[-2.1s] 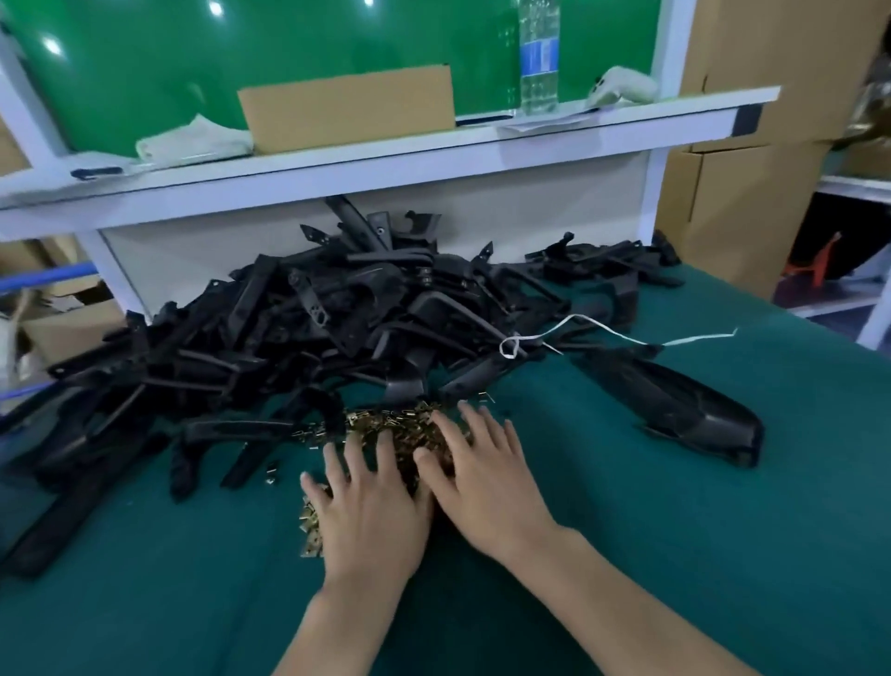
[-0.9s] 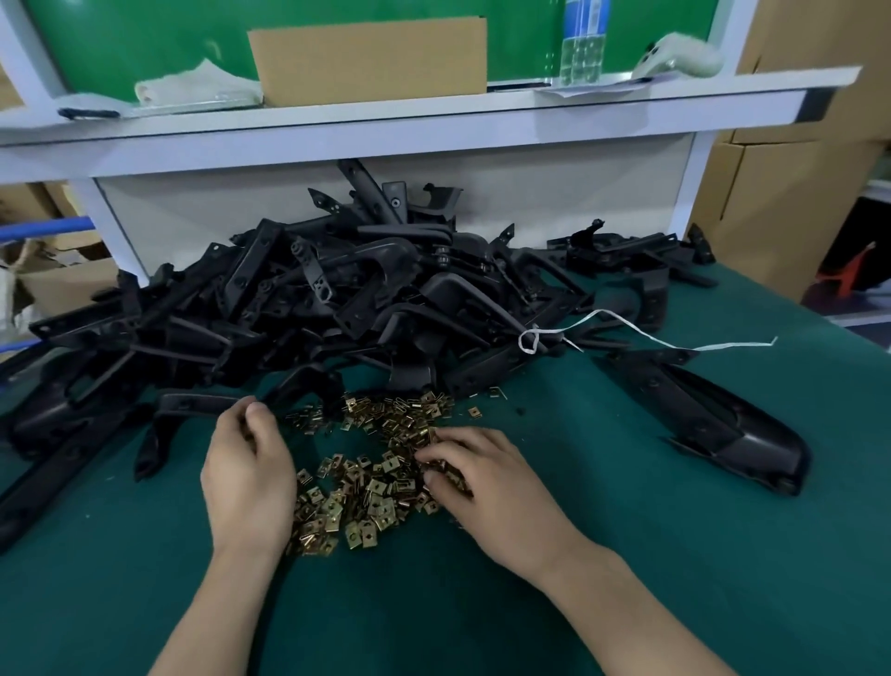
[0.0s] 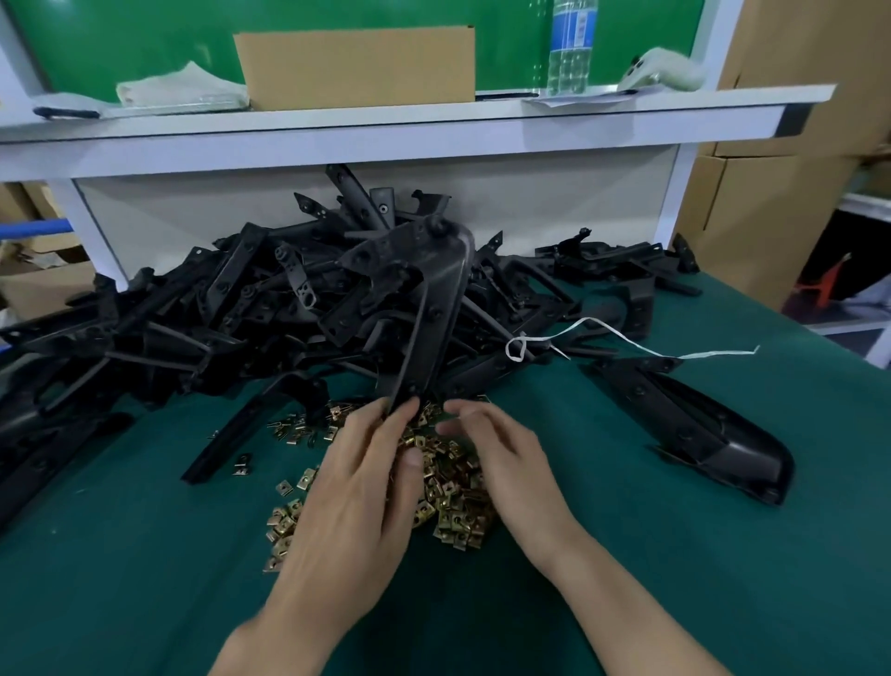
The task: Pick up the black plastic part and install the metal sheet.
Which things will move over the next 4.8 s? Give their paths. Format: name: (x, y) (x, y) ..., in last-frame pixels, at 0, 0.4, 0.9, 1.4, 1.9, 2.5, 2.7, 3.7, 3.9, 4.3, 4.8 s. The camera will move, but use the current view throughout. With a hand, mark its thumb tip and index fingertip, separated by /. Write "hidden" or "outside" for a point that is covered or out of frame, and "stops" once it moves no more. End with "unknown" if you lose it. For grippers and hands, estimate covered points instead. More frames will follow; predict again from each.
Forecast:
black L-shaped plastic part: (439, 293) (519, 382) (539, 367) (528, 352) (489, 421) (485, 427) (484, 427) (494, 480) (496, 482) (497, 486) (500, 496)
left hand: (416, 454)/(416, 397) (499, 527)/(508, 467) (478, 519)/(453, 443) (435, 489)/(421, 464) (446, 492)/(428, 459) (370, 441)/(367, 429) (391, 441)/(390, 419) (402, 468)/(389, 447) (406, 472)/(392, 457) (394, 461)/(382, 466) (390, 449)/(384, 427)
right hand: (465, 404)/(436, 407) (543, 351)/(488, 352) (526, 366)/(514, 362) (541, 377)/(549, 327) (469, 444)/(527, 346) (466, 450)/(527, 355) (469, 437)/(517, 360) (498, 415)/(522, 471) (498, 414)/(517, 461) (494, 418)/(517, 451) (507, 399)/(494, 471)

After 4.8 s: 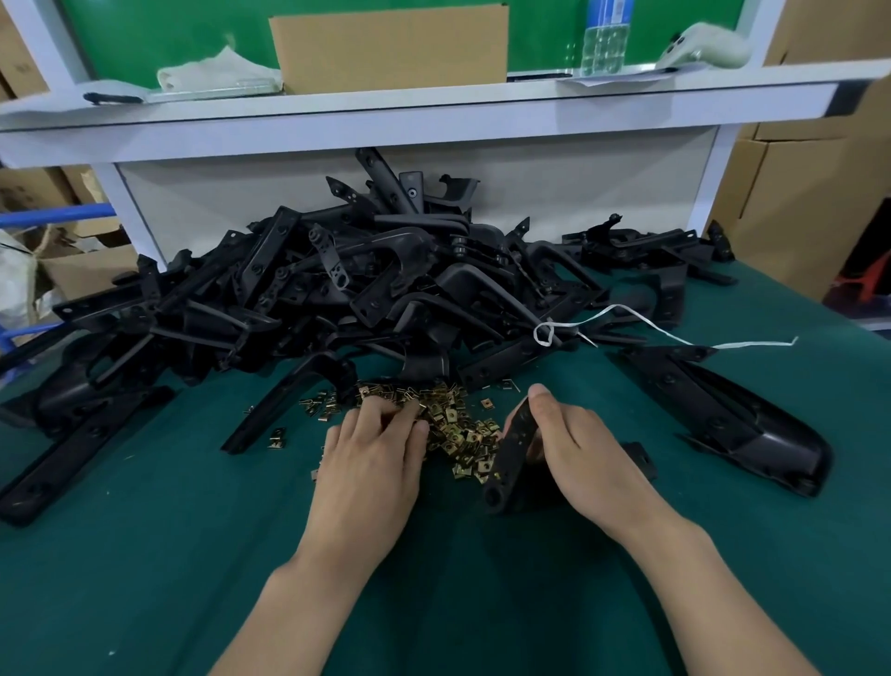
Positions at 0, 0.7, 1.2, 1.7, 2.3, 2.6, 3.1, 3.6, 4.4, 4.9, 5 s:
black L-shaped plastic part: (526, 477) (518, 487) (516, 488) (517, 488) (517, 489) (516, 490) (515, 488) (517, 486) (515, 493) stops
small brass metal clip: hidden (465, 430) (481, 438) (484, 436) (485, 438) (481, 437) (481, 436) (489, 438) stops
left hand: (419, 428)/(413, 407) (461, 430)/(479, 422) (467, 446)/(478, 422) (469, 440)/(483, 420) (469, 427)/(482, 439) (469, 431)/(478, 440) (471, 433)/(483, 439) (482, 445)/(491, 426) stops
right hand: (536, 381)/(520, 452) (517, 397)/(545, 458) (518, 397)/(541, 459) (519, 397)/(541, 460) (519, 398)/(544, 459) (519, 397)/(545, 461) (518, 397)/(545, 458) (521, 396)/(543, 457) (513, 398)/(540, 461) stops

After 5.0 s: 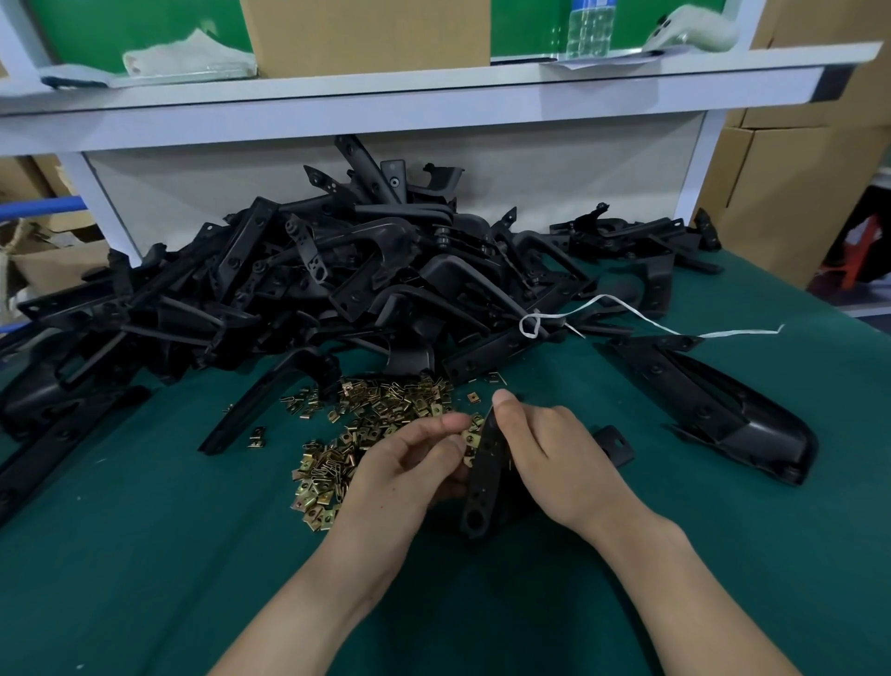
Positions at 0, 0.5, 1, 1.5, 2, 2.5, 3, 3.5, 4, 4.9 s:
black L-shaped plastic part: (500, 491) (506, 493) (506, 492) (507, 492) (508, 493) (508, 495) (510, 500) (498, 506) (517, 503) (538, 525)
small brass metal clip: (472, 439) (477, 444) (481, 442) (483, 440) (483, 441) (485, 445) (488, 451) (479, 461) (495, 465) (522, 487)
left hand: (462, 440)/(475, 418) (469, 442)/(480, 420) (469, 440)/(481, 416) (468, 439)/(481, 423) (470, 443)/(482, 424) (474, 448)/(485, 429) (469, 443)/(498, 434) (466, 449)/(506, 465) (479, 453)/(515, 473) (509, 473)/(544, 498)
right hand: (496, 392)/(522, 457) (503, 394)/(527, 457) (507, 393)/(529, 457) (501, 390)/(530, 457) (502, 390)/(527, 459) (502, 392)/(526, 463) (505, 399)/(528, 462) (498, 405)/(524, 462) (529, 362)/(476, 408) (527, 355)/(489, 414)

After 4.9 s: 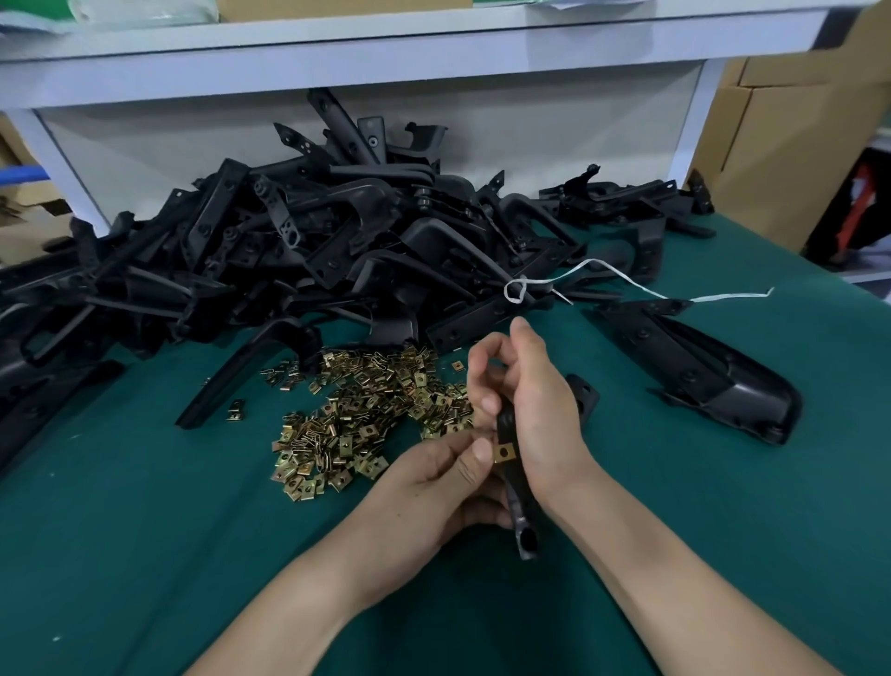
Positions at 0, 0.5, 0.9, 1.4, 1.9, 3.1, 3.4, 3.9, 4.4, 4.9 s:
black L-shaped plastic part: (519, 489) (510, 489) (504, 487) (510, 446) (523, 442) stops
small brass metal clip: (504, 452) (492, 454) (485, 459) (445, 419) (466, 431) (477, 438) (483, 443) (475, 433) stops
left hand: (489, 438)/(527, 463) (479, 441)/(512, 464) (472, 447)/(509, 459) (439, 412)/(473, 424) (456, 418)/(496, 397) (466, 424)/(516, 412) (470, 425)/(517, 416) (463, 416)/(512, 407) (470, 429)/(510, 403) (463, 425)/(506, 403)
right hand: (510, 319)/(470, 379) (528, 325)/(482, 337) (539, 337)/(497, 333) (609, 313)/(602, 288) (585, 334)/(565, 345) (582, 344)/(564, 362) (582, 342)/(562, 362) (586, 341)/(568, 360) stops

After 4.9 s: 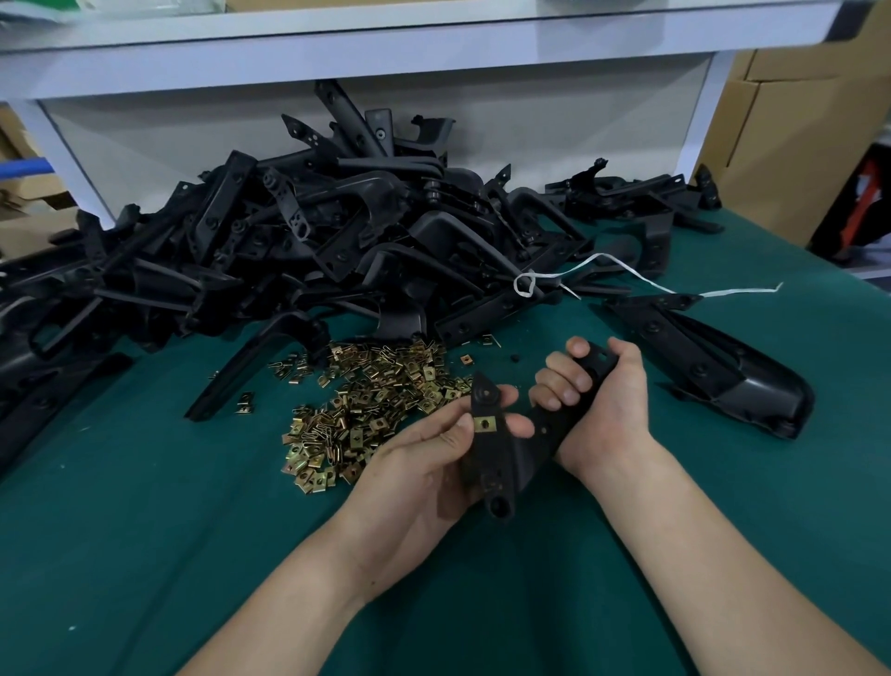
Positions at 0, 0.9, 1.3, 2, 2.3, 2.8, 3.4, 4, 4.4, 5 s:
black L-shaped plastic part: (536, 442) (533, 441) (531, 440) (533, 436) (532, 435) (533, 432) (543, 420) stops
small brass metal clip: (484, 424) (482, 430) (474, 423) (475, 417) (474, 417) (477, 409) (496, 390) stops
small brass metal clip: hidden hidden hidden hidden hidden hidden (436, 387) (454, 388) (430, 373) (432, 363)
left hand: (475, 419)/(519, 397) (487, 427)/(523, 405) (471, 412)/(489, 370) (400, 425)/(393, 405) (384, 406)/(386, 393) (379, 400)/(385, 382) (441, 399)/(452, 368) (452, 397)/(452, 396) (423, 379)/(448, 359) (421, 368)/(439, 379)
right hand: (601, 335)/(581, 354) (597, 333)/(576, 353) (598, 334)/(579, 352) (602, 337)/(583, 352) (603, 337)/(584, 352) (607, 337)/(586, 351) (622, 338)/(603, 348) (626, 336)/(608, 346) (629, 329)/(612, 341) (623, 333)/(607, 344)

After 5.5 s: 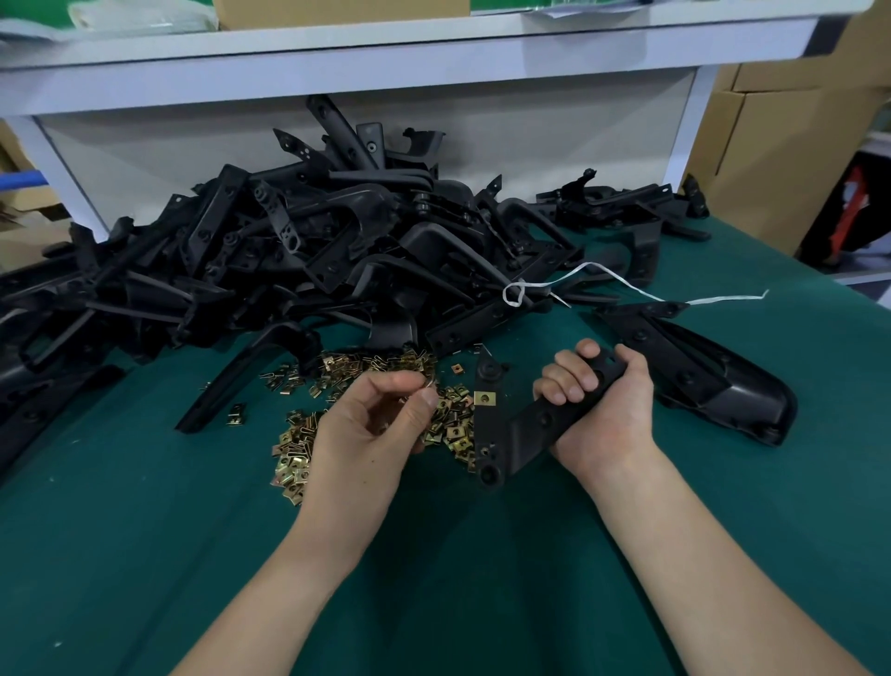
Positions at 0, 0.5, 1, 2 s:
small brass metal clip: (430, 383) (432, 386) (436, 394) (470, 434)
left hand: (429, 392)/(426, 383) (434, 397)/(432, 376) (420, 380)/(440, 407) (464, 408)/(467, 446)

